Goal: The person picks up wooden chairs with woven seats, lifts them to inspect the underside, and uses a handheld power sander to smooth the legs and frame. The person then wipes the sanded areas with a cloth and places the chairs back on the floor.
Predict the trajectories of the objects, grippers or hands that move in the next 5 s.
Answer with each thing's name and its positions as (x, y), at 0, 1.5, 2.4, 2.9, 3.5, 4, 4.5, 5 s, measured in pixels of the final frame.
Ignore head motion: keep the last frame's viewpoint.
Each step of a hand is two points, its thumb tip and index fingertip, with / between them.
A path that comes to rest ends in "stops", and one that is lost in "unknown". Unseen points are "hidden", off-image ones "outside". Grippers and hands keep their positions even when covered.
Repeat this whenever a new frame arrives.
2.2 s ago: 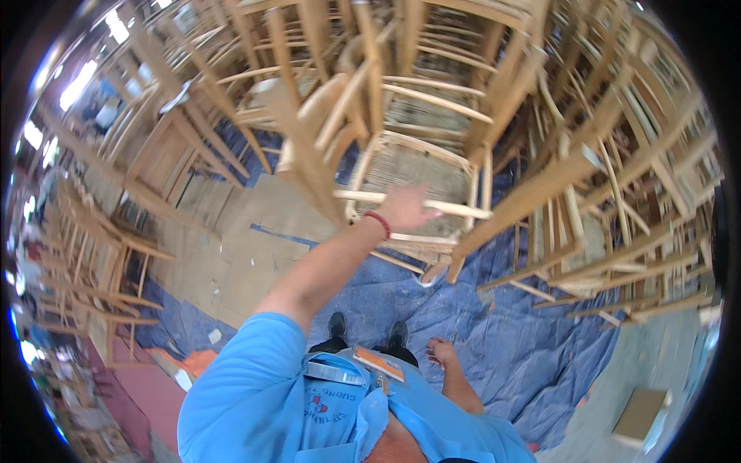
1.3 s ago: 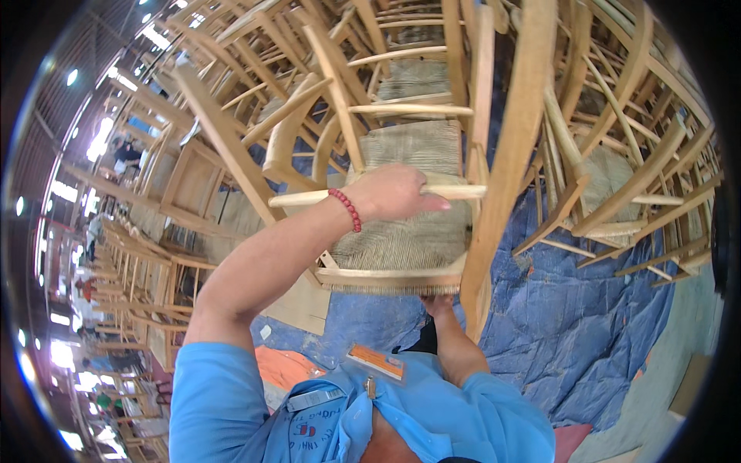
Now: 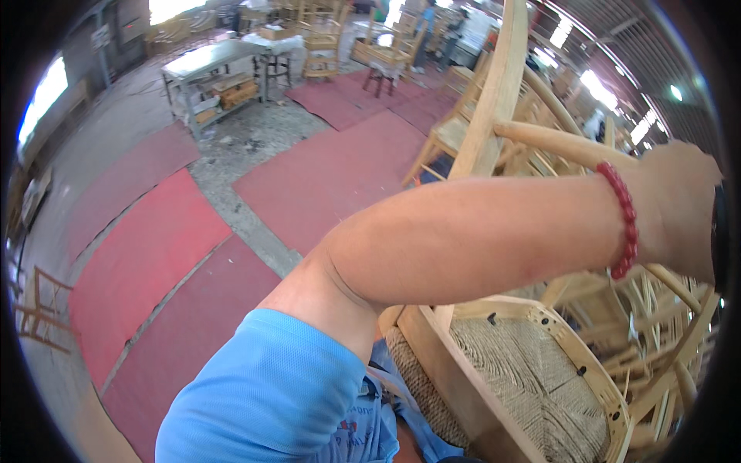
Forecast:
wooden chair with woven seat: (521, 365) (339, 41) (254, 30) (228, 16) (213, 6) (209, 8) stops
left hand: (696, 289)/(685, 208) (281, 46)/(283, 52) (227, 52)/(228, 55) (211, 34)/(212, 38) (199, 17)/(193, 14) (191, 16)/(188, 17) stops
right hand: (555, 356)/(554, 345) (353, 32)/(352, 35) (296, 6)/(297, 7) outside outside outside outside (235, 4)/(236, 3)

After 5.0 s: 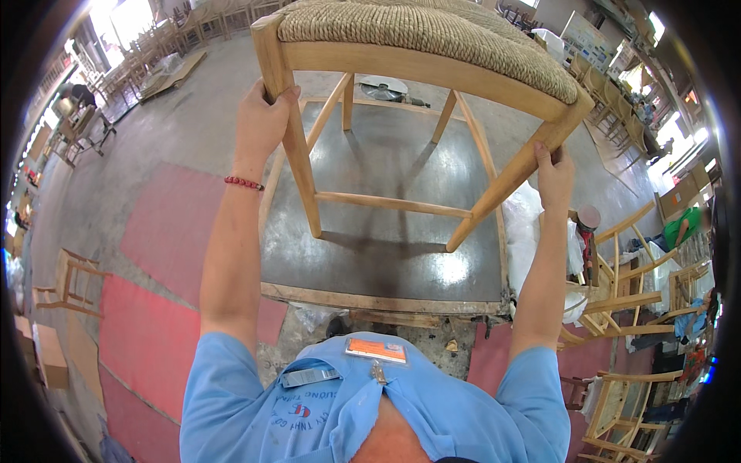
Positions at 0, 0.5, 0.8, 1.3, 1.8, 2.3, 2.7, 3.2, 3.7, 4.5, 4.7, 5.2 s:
wooden chair with woven seat: (417, 67) (420, 65) (423, 69) (339, 44) (392, 63) (419, 65) (420, 64) (426, 57) (424, 59) (362, 34) (352, 45) (416, 69)
left hand: (295, 88)/(281, 84) (295, 88)/(283, 87) (294, 85)/(281, 86) (275, 79)/(267, 74) (279, 82)/(270, 80) (279, 86)/(272, 85) (284, 82)/(279, 83) (290, 77)/(287, 78) (289, 76)/(284, 82) (236, 82)/(243, 69) (246, 86)/(245, 78) (305, 74)/(296, 73)
right hand: (539, 142)/(543, 135) (538, 143)/(541, 138) (534, 176)/(539, 169) (442, 366)/(440, 370) (464, 352)/(460, 355) (456, 358)/(453, 362) (520, 242)/(512, 238) (484, 286)/(479, 284) (478, 307)/(473, 308) (484, 346)/(478, 345) (490, 344)/(483, 341) (459, 219)/(466, 216)

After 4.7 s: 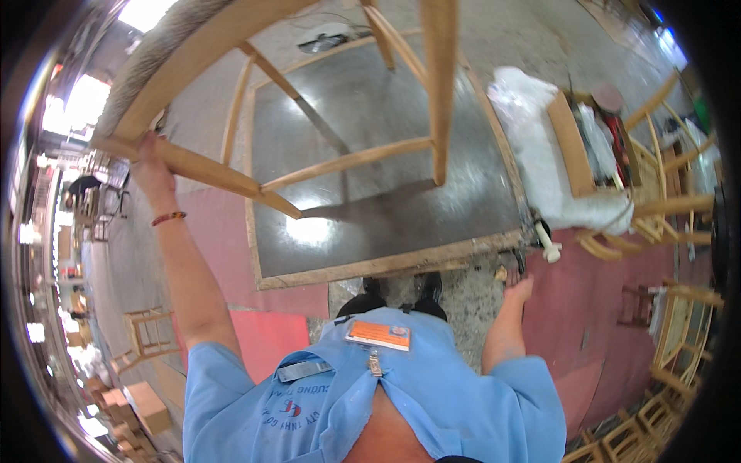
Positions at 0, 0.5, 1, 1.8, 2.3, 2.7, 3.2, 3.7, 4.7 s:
wooden chair with woven seat: (220, 41) (271, 24) outside outside outside (256, 6) (224, 20) (264, 28) (267, 13)
left hand: (152, 143)/(150, 135) (181, 105)/(178, 107) (201, 42)/(205, 44) (207, 29)/(211, 31) (199, 32)/(200, 35) (168, 118)/(165, 102) (77, 170)/(84, 155) (114, 141)/(99, 130) (256, 139)/(239, 116)
right hand: (529, 274)/(523, 270) (435, 146)/(443, 140) (410, 146)/(416, 148) (405, 117)/(411, 119) (407, 111)/(415, 110) (423, 144)/(432, 134) (498, 276)/(525, 272) (481, 286)/(487, 289) (480, 390)/(483, 392)

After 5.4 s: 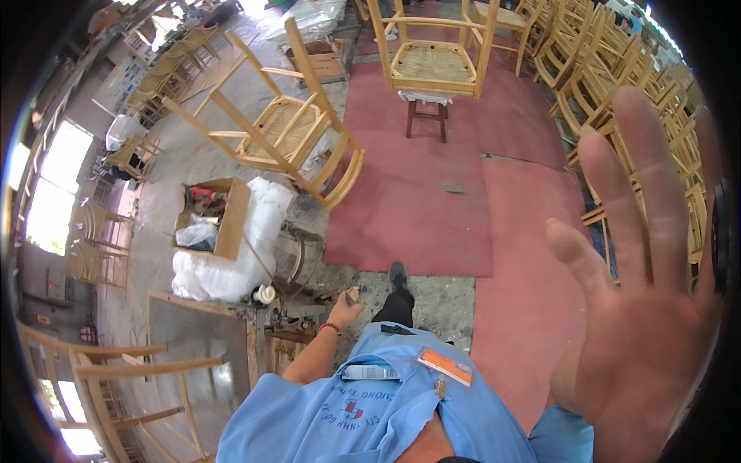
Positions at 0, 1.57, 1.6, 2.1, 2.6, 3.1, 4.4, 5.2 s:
wooden chair with woven seat: (284, 131) (284, 131) (284, 131) (284, 131) (281, 123) (288, 109) (566, 176) (670, 231)
left hand: (362, 306)/(343, 292) (398, 151)/(391, 157) (394, 150)/(387, 157) (274, 160)/(264, 176) (231, 123)/(225, 125) (208, 118)/(206, 122) (518, 53)/(513, 45) (690, 156)/(689, 153)
right hand: (592, 345)/(651, 76) (525, 176)/(523, 180) (525, 178)/(523, 181) (440, 102)/(440, 103) (293, 61)/(294, 60) (295, 38)/(295, 36) (639, 226)/(650, 224) (705, 274)/(708, 276)

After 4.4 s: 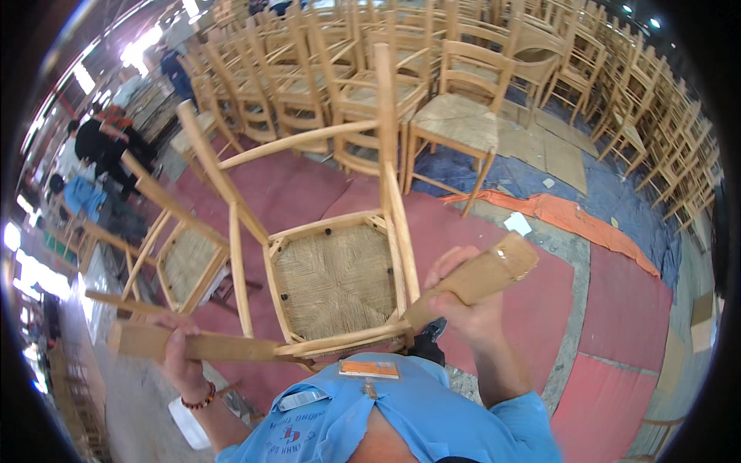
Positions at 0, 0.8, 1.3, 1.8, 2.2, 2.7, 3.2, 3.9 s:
wooden chair with woven seat: (336, 281) (468, 126) (459, 100) (457, 109) (455, 120) (455, 120) (455, 120) hidden
left hand: (175, 332)/(167, 321) (416, 54)/(413, 52) (426, 44)/(424, 44) (418, 46)/(415, 46) (417, 241)/(403, 249) (444, 341)/(439, 345) (459, 455)/(456, 453) outside
right hand: (433, 300)/(443, 277) (543, 113)/(548, 108) (518, 83)/(523, 80) (517, 86)/(522, 83) (502, 171)/(499, 179) (507, 264)/(506, 264) (476, 344)/(470, 334) outside

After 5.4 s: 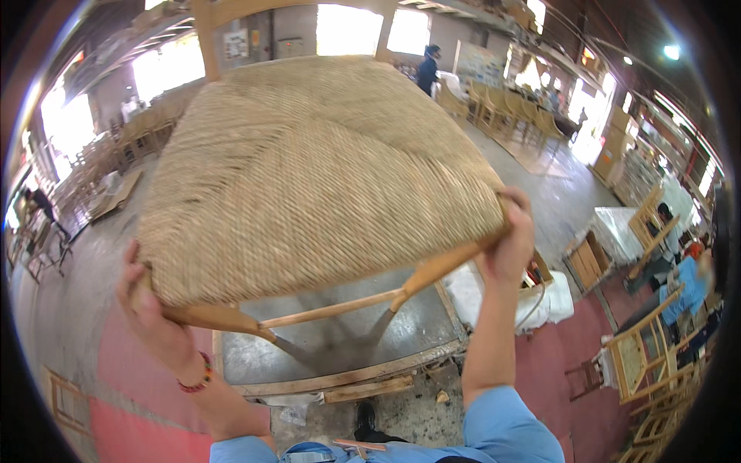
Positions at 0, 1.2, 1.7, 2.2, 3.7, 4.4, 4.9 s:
wooden chair with woven seat: (324, 185) (525, 360) (565, 324) (595, 264) (554, 281) stops
red handheld power sander: (523, 249) (523, 249) (523, 249) (523, 249) (515, 245) (630, 245) (659, 271)
left hand: (142, 288)/(137, 259) (268, 308)/(284, 274) unknown
right hand: (509, 210)/(493, 195) (663, 368)/(657, 346) (654, 373)/(648, 352) (559, 357)/(554, 357) (580, 364)/(576, 368) (643, 258)/(635, 249) (659, 276)/(657, 271)

